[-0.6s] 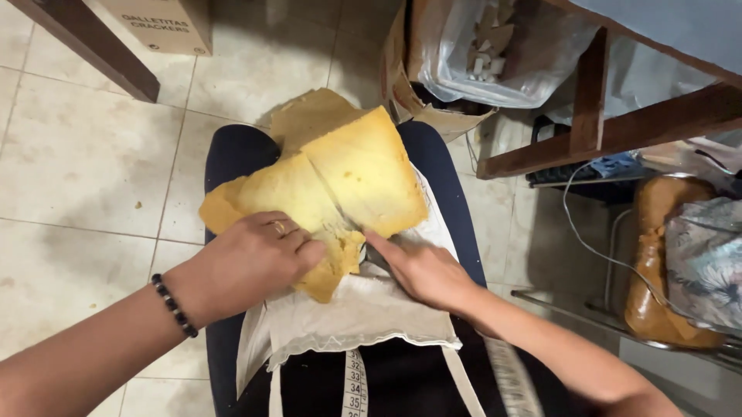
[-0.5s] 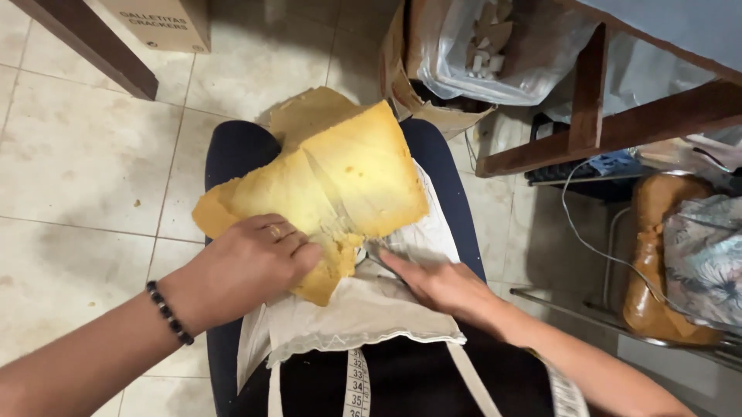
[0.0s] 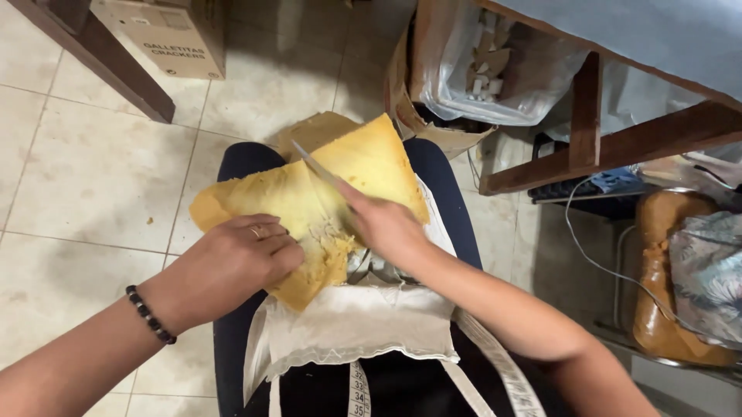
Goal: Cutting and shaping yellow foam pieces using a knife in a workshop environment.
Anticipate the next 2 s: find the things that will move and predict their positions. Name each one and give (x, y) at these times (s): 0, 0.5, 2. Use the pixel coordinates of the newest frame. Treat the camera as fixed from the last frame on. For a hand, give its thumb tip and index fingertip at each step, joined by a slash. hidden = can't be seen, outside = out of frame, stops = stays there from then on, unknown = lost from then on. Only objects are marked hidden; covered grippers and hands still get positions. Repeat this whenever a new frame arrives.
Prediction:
yellow foam piece: (313, 208) (309, 216) (294, 236)
knife with metal blade: (326, 174) (350, 240) (321, 195)
left hand: (278, 245)/(269, 268) (263, 263)/(264, 282) (255, 305)/(266, 303)
right hand: (348, 212)/(332, 173) (392, 283)/(365, 246) (335, 226)/(322, 192)

